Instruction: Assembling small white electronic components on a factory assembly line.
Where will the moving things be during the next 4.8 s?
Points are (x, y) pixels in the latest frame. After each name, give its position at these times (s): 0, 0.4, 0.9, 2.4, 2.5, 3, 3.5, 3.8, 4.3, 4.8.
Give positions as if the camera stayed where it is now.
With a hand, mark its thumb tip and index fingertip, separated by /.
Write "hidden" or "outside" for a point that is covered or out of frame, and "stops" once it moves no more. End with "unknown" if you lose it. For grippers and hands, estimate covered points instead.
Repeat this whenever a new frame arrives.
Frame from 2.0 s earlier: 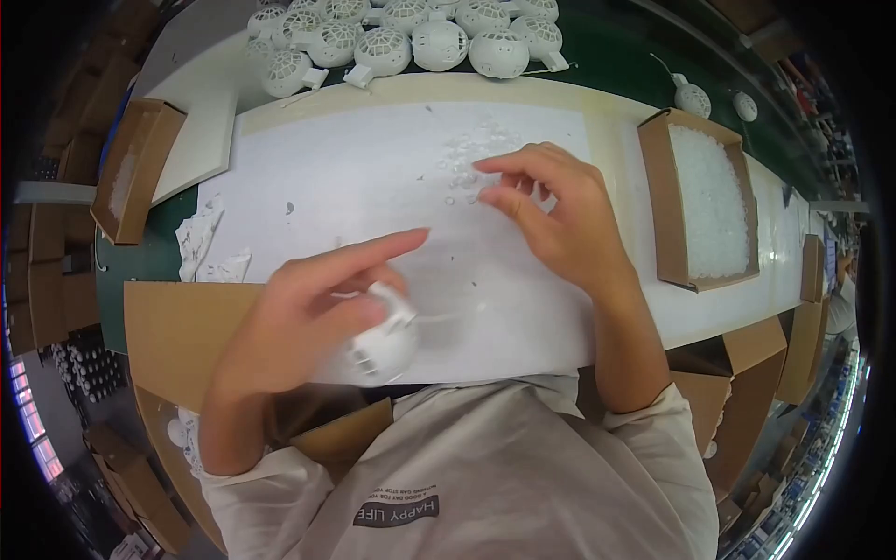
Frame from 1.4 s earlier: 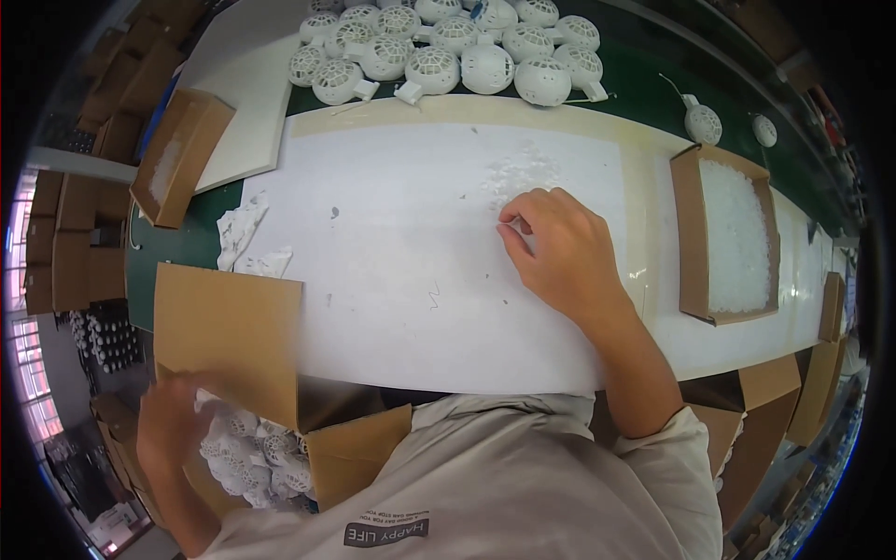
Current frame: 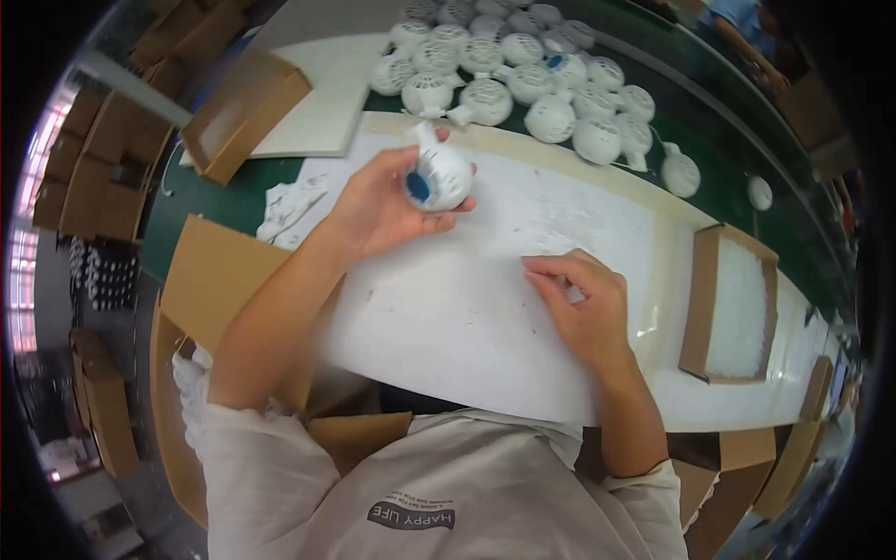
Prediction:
white round mini fan head: (438, 176) (460, 265) (455, 252) (490, 333) (489, 334) (490, 319) (483, 328) (484, 336) (489, 338) (472, 341)
left hand: (422, 148)/(459, 143) (474, 284)/(479, 256) (471, 277)/(472, 254) (497, 340)/(512, 291) (494, 338)/(509, 290) (493, 351)/(508, 255) (486, 387)/(507, 249) (497, 376)/(517, 291) (499, 374)/(530, 285) (489, 364)/(506, 278)
right hand: (539, 277)/(536, 261) (531, 302)/(534, 287) (522, 300)/(528, 283) (508, 325)/(514, 319) (505, 329)/(508, 319) (495, 340)/(500, 315) (477, 354)/(474, 312) (485, 347)/(478, 314) (488, 354)/(484, 319) (495, 361)/(484, 332)

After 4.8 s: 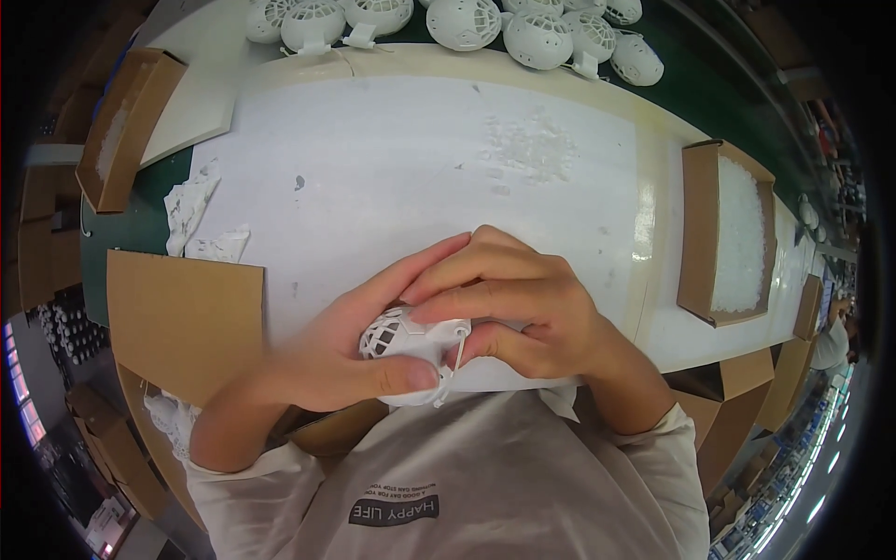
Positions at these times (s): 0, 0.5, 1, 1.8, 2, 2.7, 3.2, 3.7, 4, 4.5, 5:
white round mini fan head: (410, 354) (422, 401) (423, 341) (383, 267) (386, 267) (388, 264) (394, 273) (397, 279) (398, 277) (416, 298) (423, 319)
left hand: (440, 378)/(449, 237) (418, 499)/(453, 253) (469, 422)/(447, 232) (390, 280)/(375, 233) (404, 289)/(386, 246) (406, 284)/(385, 241) (412, 298)/(395, 257) (415, 307)/(398, 265) (418, 304)/(405, 266) (424, 310)/(436, 242) (431, 301)/(436, 241)
right hand: (451, 357)/(428, 327) (465, 372)/(437, 380) (454, 322)/(449, 317) (526, 206)/(529, 185) (509, 207)/(509, 193) (500, 248)/(504, 232) (473, 266)/(475, 237) (469, 265)/(471, 241) (486, 259)/(487, 237) (451, 299)/(449, 278) (466, 276)/(467, 282)

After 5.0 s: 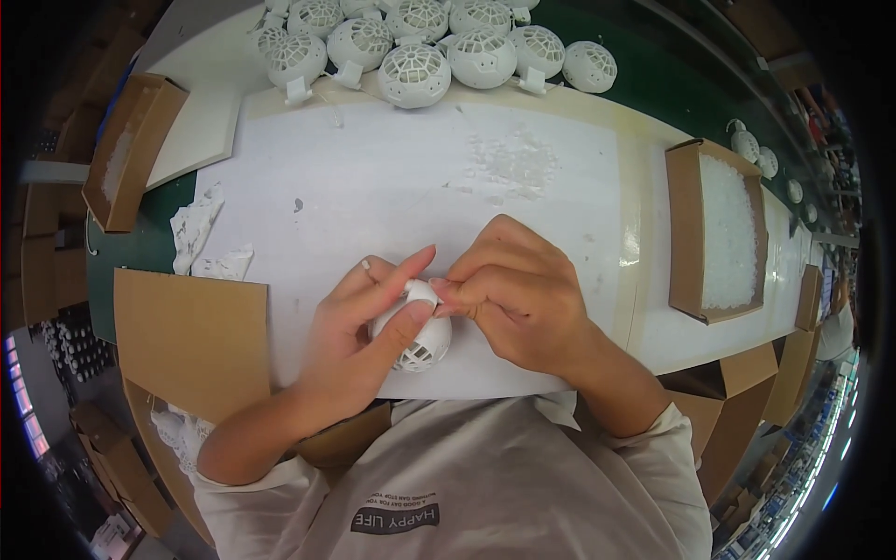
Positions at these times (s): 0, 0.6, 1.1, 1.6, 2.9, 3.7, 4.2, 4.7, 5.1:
white round mini fan head: (413, 332) (210, 432) hidden hidden hidden hidden hidden hidden hidden
white round mini fan head: (297, 59) (297, 59) (297, 59) (284, 57) (400, 281) (428, 297) (426, 306) (402, 271) (406, 266)
left hand: (419, 315)/(423, 259) (218, 421)/(226, 396) (186, 317)/(187, 260) (292, 61)/(296, 20) (394, 275)/(403, 258) (431, 294)/(447, 244) (435, 288)/(447, 255) (372, 226)/(420, 206) (356, 218)/(403, 189)
right hand: (452, 291)/(451, 295) (485, 256)/(489, 228) (450, 255)/(451, 231) (447, 230)/(450, 215) (441, 283)/(433, 258) (445, 291)/(440, 265) (457, 278)/(463, 279) (523, 201)/(525, 183) (591, 231)/(595, 213)

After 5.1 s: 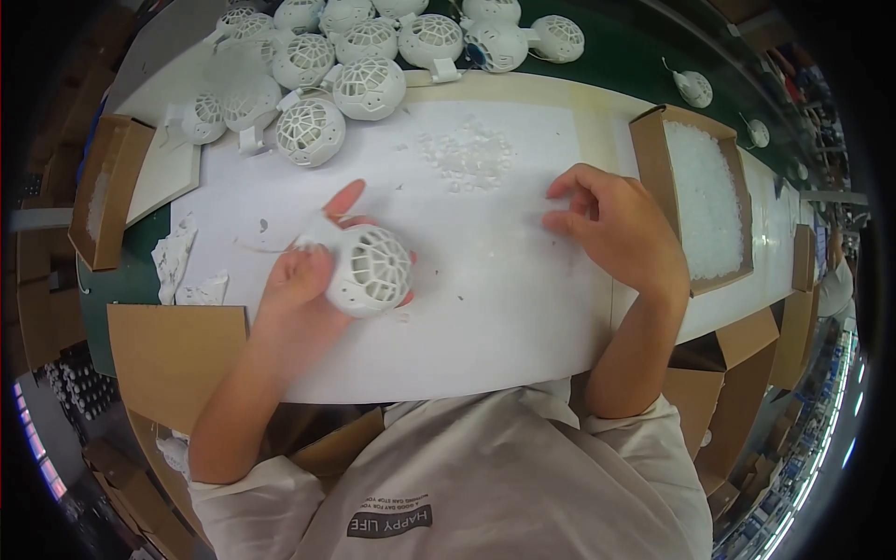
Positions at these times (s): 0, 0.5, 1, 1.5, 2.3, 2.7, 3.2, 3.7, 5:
white round mini fan head: (367, 270) (345, 242) (322, 255) (322, 254) (323, 256) (386, 288) (387, 311) (400, 309) hidden
left hand: (311, 229)/(362, 195) (298, 211)/(323, 162) (372, 267)/(349, 205) (370, 259)/(357, 212) (371, 263)/(356, 221) (389, 292)/(393, 221) (387, 297)/(401, 224) (387, 275)/(400, 216) (227, 480)/(209, 463)
right hand: (561, 214)/(563, 194) (488, 252)/(488, 224) (449, 279)/(447, 262) (437, 277)/(433, 259) (430, 267)/(427, 249) (419, 281)/(413, 252) (418, 284)/(416, 275) (417, 284)/(416, 269) (439, 300)/(436, 300)

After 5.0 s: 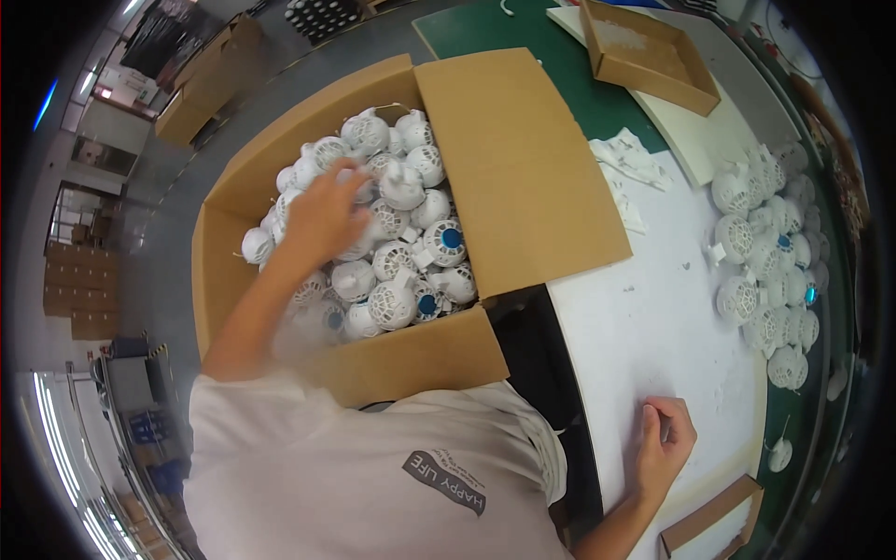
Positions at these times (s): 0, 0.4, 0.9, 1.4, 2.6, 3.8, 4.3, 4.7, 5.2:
white round mini fan head: (738, 300) (738, 300) (738, 300) (738, 300) (727, 284) (726, 236) (718, 259) (713, 264) (717, 283)
white round mini fan head: hidden hidden hidden hidden hidden (760, 353) outside hidden hidden
left hand: (361, 213)/(374, 186) (318, 193)/(322, 170) (298, 186)/(297, 185) (300, 203)/(303, 187) (712, 249)/(765, 241) (699, 245)/(732, 210) (696, 271)/(735, 242) (688, 272)/(732, 253) (685, 294)/(733, 269)
right hand: (651, 407)/(649, 405) (656, 403)/(655, 400) (672, 403)/(671, 398) (661, 402)/(662, 398) (708, 306)/(754, 272) (741, 378)/(766, 334) outside outside (736, 532)/(756, 530)

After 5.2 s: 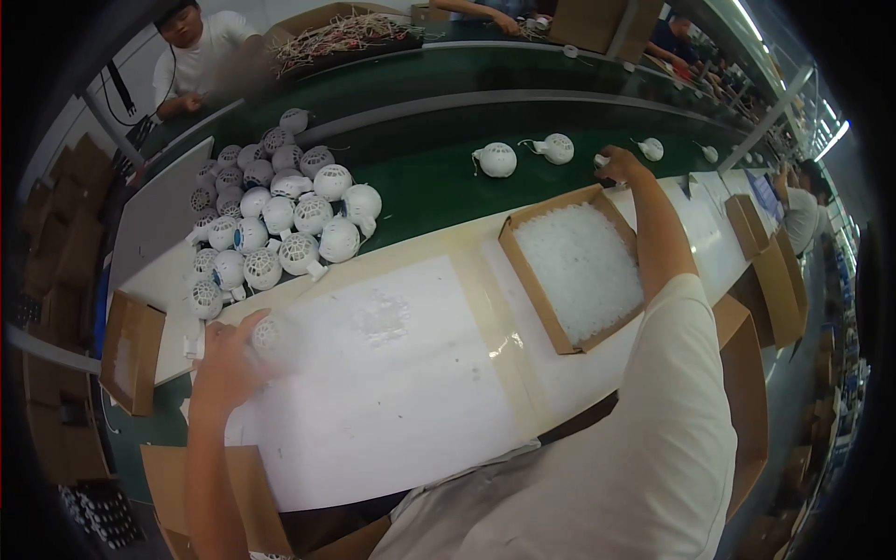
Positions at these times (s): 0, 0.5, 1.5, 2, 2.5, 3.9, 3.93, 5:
white round mini fan head: (272, 337) (276, 316) (276, 336) (278, 326) (229, 317) (240, 392) (241, 397) (248, 383)
white round mini fan head: (606, 169) (533, 141) (428, 180) (390, 180) (605, 159) hidden hidden hidden
white round mini fan head: (557, 148) (557, 148) (415, 209) (394, 208) (624, 230) hidden hidden hidden
white round mini fan head: (651, 148) (651, 148) (651, 148) (651, 148) (651, 148) (651, 148) (651, 148) (388, 128)
left hand: (280, 378)/(261, 316) (286, 351)/(261, 298) (278, 366)/(266, 318) (273, 354)/(267, 306) (239, 334)/(219, 292) (256, 395)/(250, 361) (257, 401)/(249, 370) (270, 389)/(271, 383)
right hand: (594, 174)/(594, 141) (541, 165)/(524, 123) (393, 199)/(409, 164) (363, 212)/(378, 180) (615, 208)/(606, 148) (673, 287)/(668, 283) (642, 251)/(635, 246) (372, 142)/(362, 117)

